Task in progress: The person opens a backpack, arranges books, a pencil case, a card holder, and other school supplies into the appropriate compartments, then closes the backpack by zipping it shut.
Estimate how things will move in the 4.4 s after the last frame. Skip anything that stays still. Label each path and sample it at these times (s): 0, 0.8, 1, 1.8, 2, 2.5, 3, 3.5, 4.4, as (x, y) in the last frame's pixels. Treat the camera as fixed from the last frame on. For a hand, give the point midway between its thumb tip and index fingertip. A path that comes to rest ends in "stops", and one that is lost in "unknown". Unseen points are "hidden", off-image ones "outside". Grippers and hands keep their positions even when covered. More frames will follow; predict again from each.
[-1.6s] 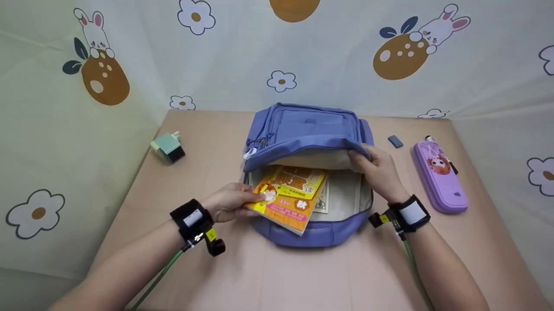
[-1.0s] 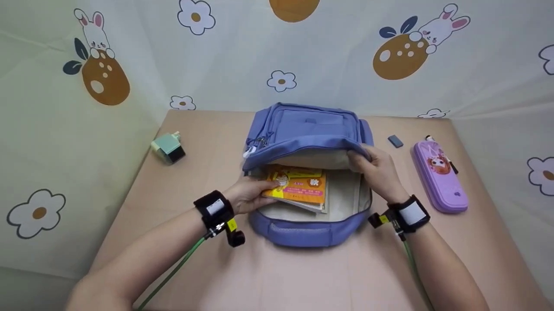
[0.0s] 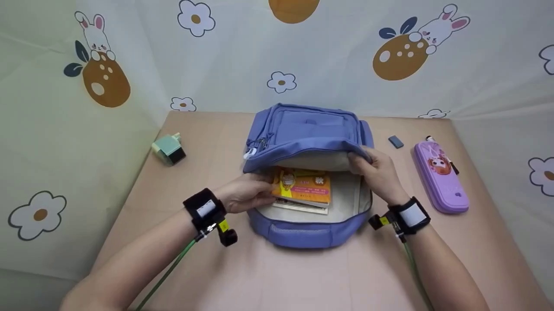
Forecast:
left hand: (274, 189) (244, 158) (258, 158) (259, 175) (259, 183) (257, 200) (257, 210) (257, 214) (259, 215)
right hand: (346, 160) (346, 161) (346, 161) (349, 179) (346, 188) (340, 207) (337, 222) (334, 232) (308, 217)

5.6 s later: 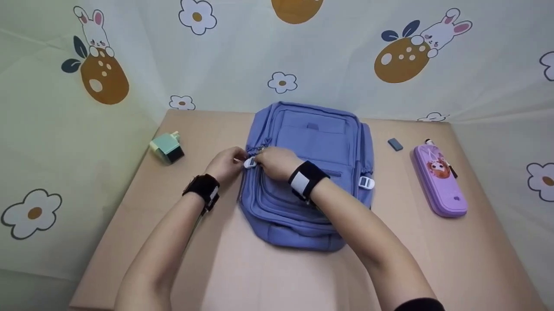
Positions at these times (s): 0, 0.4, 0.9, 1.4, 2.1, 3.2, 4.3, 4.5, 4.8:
left hand: (242, 162) (242, 163) (243, 164) (242, 159) (237, 173) (239, 175) (231, 197) stops
right hand: (256, 167) (257, 167) (258, 168) (252, 166) (251, 167) (258, 218) (259, 218) (266, 219) (287, 226)

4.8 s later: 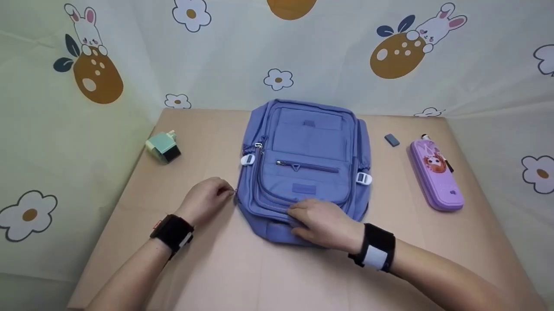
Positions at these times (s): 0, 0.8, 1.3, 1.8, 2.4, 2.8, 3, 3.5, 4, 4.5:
left hand: (229, 196) (229, 203) (234, 212) (233, 212) (234, 215) (249, 225) (256, 226) (253, 225) (256, 227) (277, 235)
right hand: (285, 223) (287, 213) (287, 215) (317, 223) (324, 217) (325, 214) (325, 216) (339, 222) (345, 217) (343, 214)

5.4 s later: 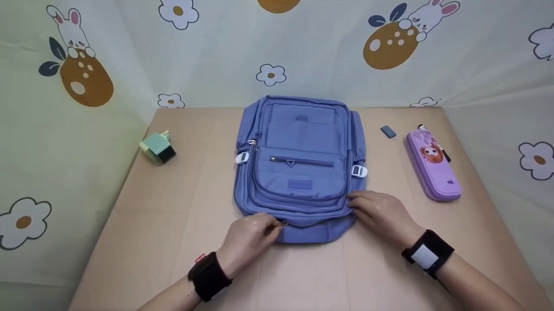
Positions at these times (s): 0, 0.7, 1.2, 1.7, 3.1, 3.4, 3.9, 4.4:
left hand: (277, 231) (309, 234) (297, 225) (283, 215) (282, 214) (284, 216) (317, 220) (315, 213)
right hand: (347, 210) (346, 209) (346, 210) (343, 212) (349, 224) (349, 223) (344, 225) (349, 222)

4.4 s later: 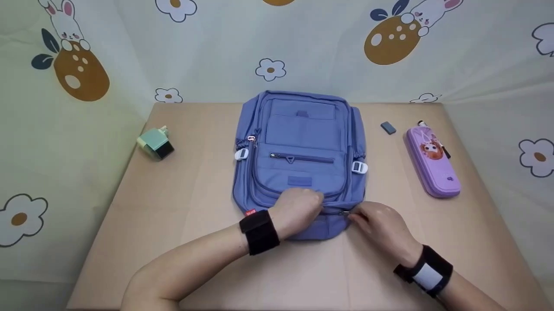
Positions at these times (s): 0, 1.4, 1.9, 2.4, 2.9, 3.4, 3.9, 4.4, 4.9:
left hand: (315, 209) (348, 212) (346, 210) (343, 207) (342, 208) (342, 208) (343, 210) (342, 210) (323, 195)
right hand: (349, 219) (366, 208) (362, 209) (368, 197) (367, 179) (363, 163) (364, 163) (370, 158) (356, 158)

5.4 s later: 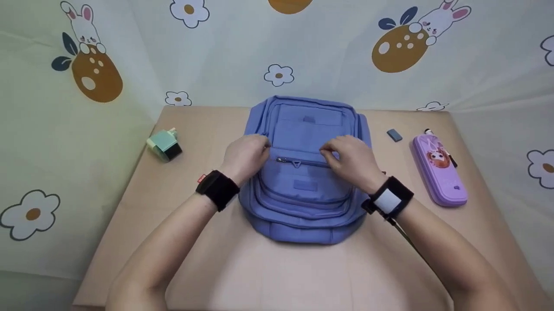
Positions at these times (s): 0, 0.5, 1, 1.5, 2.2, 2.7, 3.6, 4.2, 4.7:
left hand: (264, 149) (251, 147) (252, 145) (253, 146) (250, 157) (249, 159) (247, 160) (248, 172) (248, 172)
right hand: (318, 154) (277, 147) (265, 145) (261, 147) (262, 149) (264, 157) (276, 206) (276, 209) (289, 216)

